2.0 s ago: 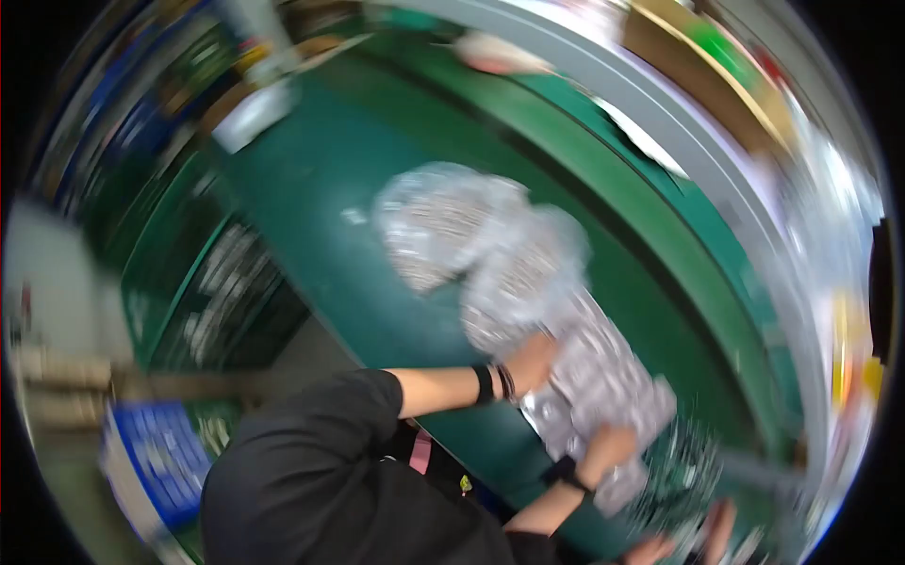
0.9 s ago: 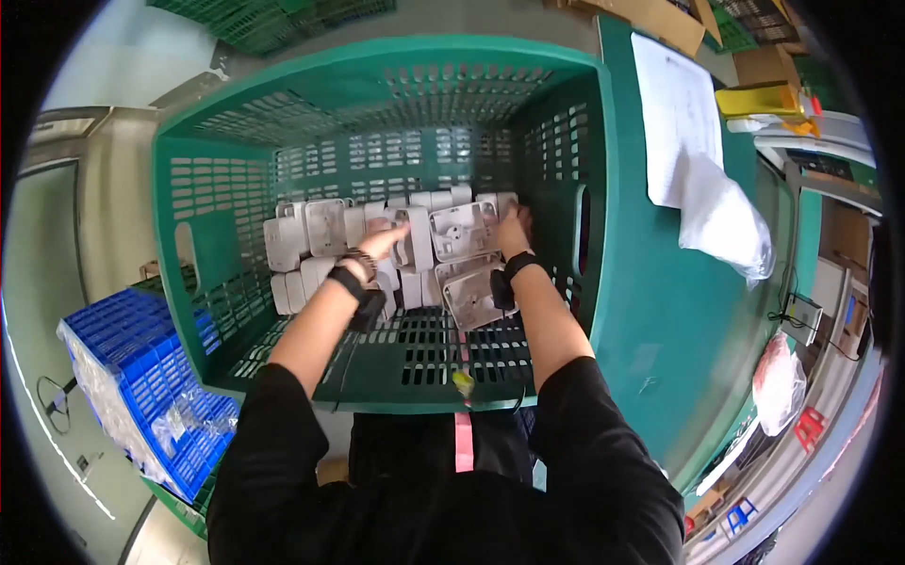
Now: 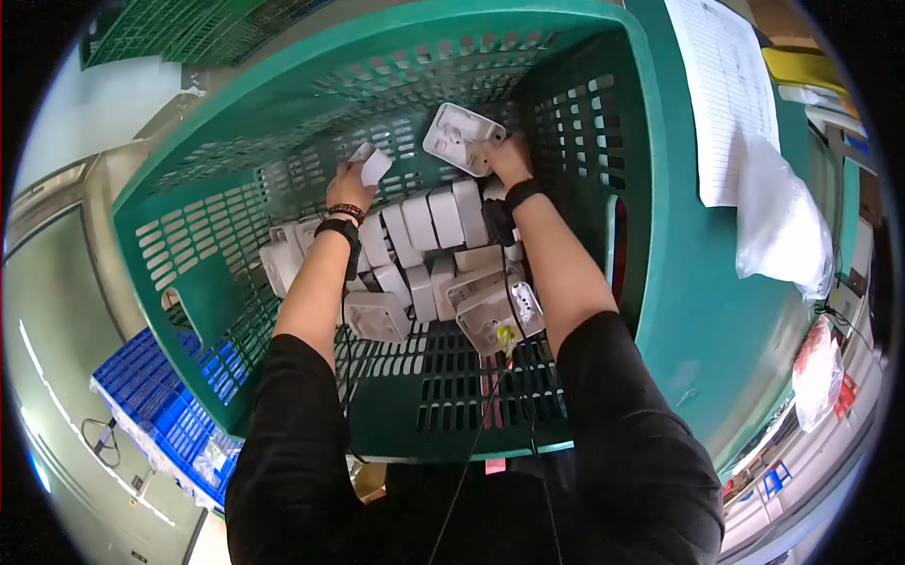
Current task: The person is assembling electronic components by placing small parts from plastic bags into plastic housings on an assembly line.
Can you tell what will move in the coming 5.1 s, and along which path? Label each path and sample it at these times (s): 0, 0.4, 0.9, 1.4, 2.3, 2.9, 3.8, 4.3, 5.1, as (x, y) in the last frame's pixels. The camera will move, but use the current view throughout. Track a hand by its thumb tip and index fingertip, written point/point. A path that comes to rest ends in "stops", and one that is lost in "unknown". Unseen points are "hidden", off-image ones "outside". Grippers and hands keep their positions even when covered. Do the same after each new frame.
stack of white plastic housings: (431, 222) (443, 220) (449, 221) (440, 219) (437, 223) (446, 219) outside (578, 511) (615, 418)
white plastic housing: (371, 164) (376, 183) (376, 183) (376, 183) (376, 183) (376, 183) hidden hidden hidden
left hand: (371, 186)/(361, 164) (360, 232)/(345, 229) (379, 233)/(361, 217) (367, 220)/(357, 215) (355, 208)/(380, 213) (354, 220)/(376, 219) unknown
right hand: (479, 146)/(505, 140) (511, 192)/(535, 197) (532, 198)/(515, 203) (512, 201)/(508, 196) (514, 194)/(515, 190) (524, 184)/(516, 174) outside (577, 552)/(597, 540) (623, 462)/(621, 455)

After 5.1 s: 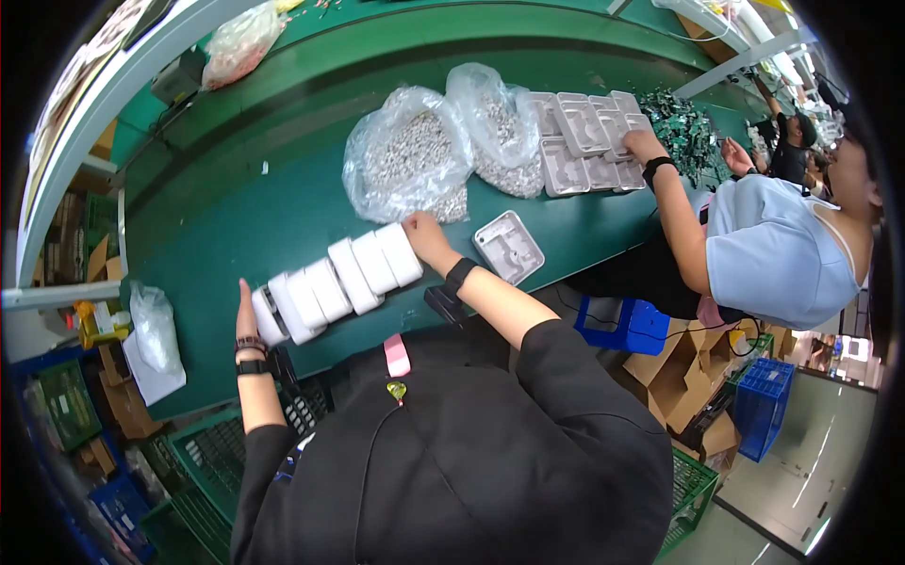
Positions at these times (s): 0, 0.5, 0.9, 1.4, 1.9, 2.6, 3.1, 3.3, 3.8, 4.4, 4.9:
stack of white plastic housings: (337, 281) (317, 299) (328, 289) stops
white plastic housing: (508, 247) (508, 247) (508, 247) (508, 247) (508, 247) (508, 247) (508, 247) (508, 247) (510, 254) (512, 252) (593, 234)
small gray plastic part: hidden hidden hidden hidden hidden (538, 273) (518, 268) (513, 253) (481, 232) hidden hidden
white plastic housing: hidden (436, 253) (439, 252) (423, 268) (435, 279) stops
left hand: (242, 281)/(274, 286) (257, 297)/(233, 294) (463, 260)/(470, 226) (460, 270)/(460, 255) (457, 261)/(454, 245) (536, 271)/(538, 271) (512, 265)/(508, 269) (504, 269)/(491, 266) (486, 255)/(473, 235) (491, 260)/(475, 236) (467, 262)/(462, 240)
right hand: (402, 223)/(406, 221) (475, 158)/(476, 148) (509, 203)/(508, 183) (486, 132)/(480, 128) (505, 130)/(498, 123) (541, 269)/(520, 250) (521, 275)/(520, 263) (519, 251)/(517, 244) (496, 232)/(494, 230) (531, 250)/(526, 228) (613, 239)/(612, 229)

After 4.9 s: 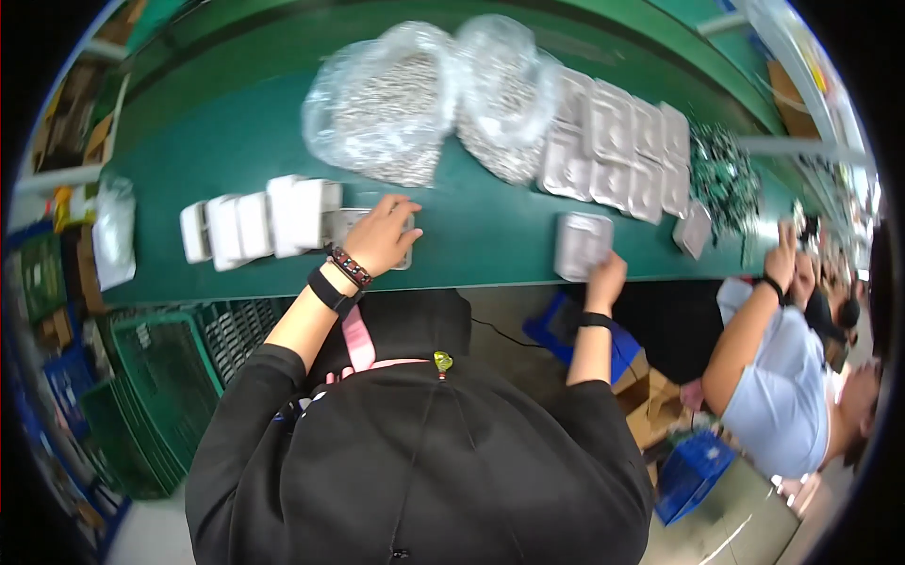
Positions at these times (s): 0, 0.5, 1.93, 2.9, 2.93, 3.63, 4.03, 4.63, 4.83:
stack of white plastic housings: (262, 222) (261, 221) (239, 223) (238, 223) (240, 220) (226, 230) hidden hidden hidden
white plastic housing: (583, 247) (613, 245) stops
white plastic housing: (372, 237) (477, 232) stops
white plastic housing: hidden (308, 212) (404, 210) (424, 225) (424, 225) (436, 222) (447, 225) stops
white plastic housing: hidden hidden hidden (299, 212) (303, 210) (389, 211) (376, 212) stops
white plastic housing: hidden hidden hidden hidden hidden (260, 224) (297, 199) (325, 210) (322, 212)
white plastic housing: hidden hidden hidden hidden hidden hidden (247, 219) (254, 219) (272, 207)
left hand: (414, 233)/(417, 207) (263, 218)/(266, 205) (305, 294)/(312, 279) (294, 223)/(275, 177) (291, 222)/(273, 177) (267, 221)/(242, 185) (316, 238)/(315, 213) (264, 212)/(257, 181) (282, 213)/(268, 180)
right hand: (604, 261)/(607, 250) (448, 235)/(461, 200) (394, 243)/(391, 225) (313, 230)/(331, 181) (309, 227)/(330, 177) (414, 224)/(426, 188) (371, 230)/(371, 196) (343, 252)/(330, 235) (343, 255)/(329, 238)

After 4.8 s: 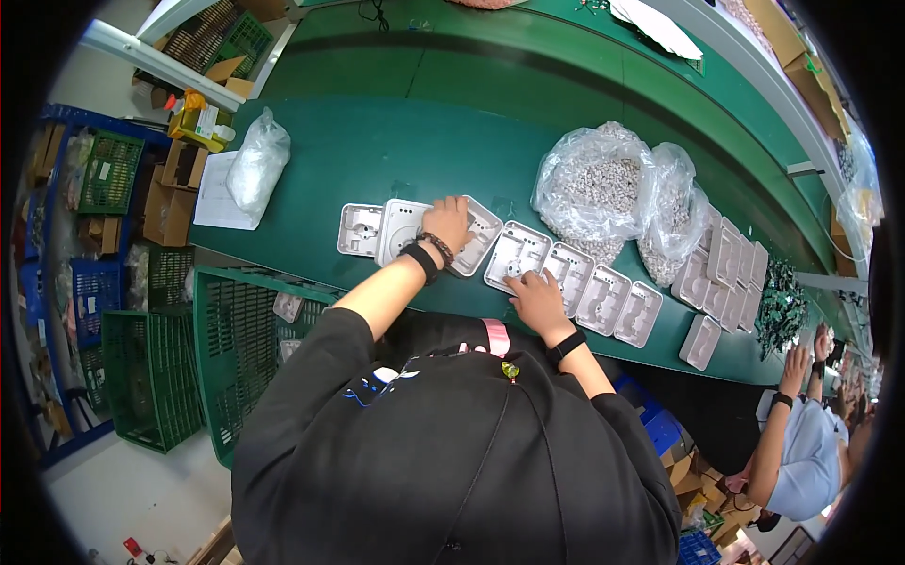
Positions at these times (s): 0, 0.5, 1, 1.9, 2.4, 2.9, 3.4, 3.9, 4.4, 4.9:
white plastic housing: (518, 258) (522, 260) (526, 262) (530, 272) stops
white plastic housing: (468, 234) (480, 252) stops
white plastic housing: (404, 232) (411, 237) (437, 233) (401, 220) (422, 230) (422, 229) (430, 249) stops
white plastic housing: (361, 230) (361, 230) (361, 230) (345, 223) (362, 212) (376, 214) (379, 235) stops
left hand: (467, 243)/(461, 207) (407, 234)/(378, 211) (462, 242)/(450, 211) (367, 203)/(344, 183) (426, 234)/(403, 196) (421, 237)/(406, 195) (419, 257)/(397, 242) (344, 325)/(350, 313) (169, 540)/(176, 544) (214, 488)/(214, 484)
right hand: (514, 301)/(507, 281) (519, 303)/(513, 285) (521, 307)/(515, 286) (543, 310)/(545, 284) (539, 310)/(539, 286) (559, 303)/(566, 279) (635, 316)/(653, 307) (531, 262)/(525, 251) (282, 322)/(264, 319) (286, 282)/(269, 275)

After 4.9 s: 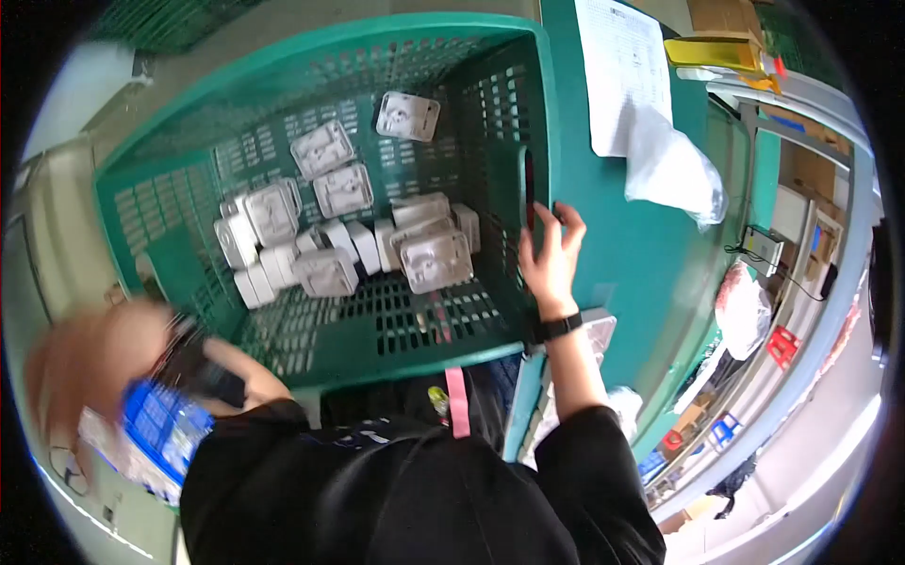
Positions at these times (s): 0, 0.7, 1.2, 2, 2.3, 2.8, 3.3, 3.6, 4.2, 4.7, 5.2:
white plastic housing: (407, 116) (407, 116) (407, 116) (439, 123) (420, 120) (532, 435) (623, 407) (627, 325) (668, 326) (638, 370) (639, 369)
white plastic housing: (322, 148) (367, 151) (438, 169) hidden hidden (534, 370) (665, 349) (646, 261) (686, 266) (648, 322) (621, 228)
white plastic housing: (344, 189) (382, 199) (433, 193) (426, 167) (409, 182) (620, 343) (572, 479) (552, 452) (569, 441) (561, 447) (555, 442)
left hand: (121, 367)/(132, 372) (364, 184)/(366, 174) (431, 176)/(429, 170) (420, 150)/(427, 149) (401, 161)/(400, 158) (529, 357)/(527, 350) (623, 355)/(633, 351) (620, 271)/(632, 260) (661, 270)/(676, 259) (632, 329)/(633, 313) (611, 238)/(599, 217)
right hand: (537, 231)/(549, 205) (552, 260)/(554, 240) (541, 261)/(542, 239) (534, 252)/(541, 238) (533, 244)/(539, 226) (595, 359)/(643, 331) (560, 496)/(563, 492) (542, 470)/(542, 463) (559, 458)/(569, 452) (549, 463)/(554, 458) (545, 458)/(547, 451)

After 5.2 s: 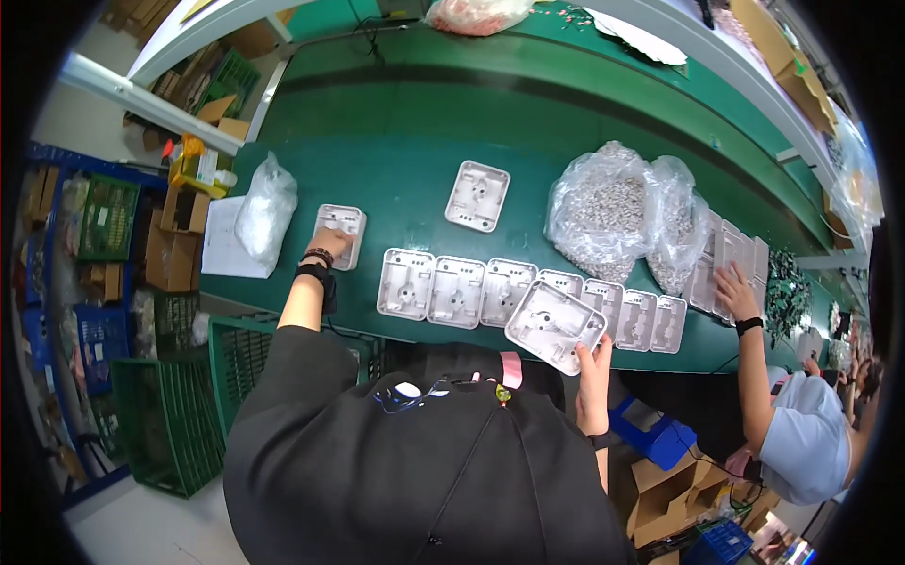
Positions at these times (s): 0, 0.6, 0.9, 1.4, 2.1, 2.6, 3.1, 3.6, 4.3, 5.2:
white plastic housing: (477, 196) (481, 198) (464, 189) (469, 203) (505, 198) (505, 198) (507, 230) (520, 222) stops
white plastic housing: (338, 236) (359, 271) stops
white plastic housing: (556, 326) (552, 328) (563, 333) (538, 300) (396, 186) (435, 201) (463, 208) (470, 209) stops
left hand: (357, 236)/(350, 241) (448, 200)/(449, 197) (443, 208)/(440, 203) (489, 224)/(478, 213) (375, 170)/(372, 161) (418, 186)/(409, 181) (443, 204)/(434, 196) (317, 380)/(306, 377) (334, 433)/(323, 431) (330, 433)/(333, 417)
right hand: (578, 344)/(594, 326) (576, 342)/(593, 324) (587, 348)/(603, 332) (569, 308)/(582, 291) (597, 315)/(584, 307) (570, 334)/(567, 325) (565, 355)/(562, 346) (407, 374)/(396, 366) (382, 381)/(379, 378) (380, 387)/(376, 382)

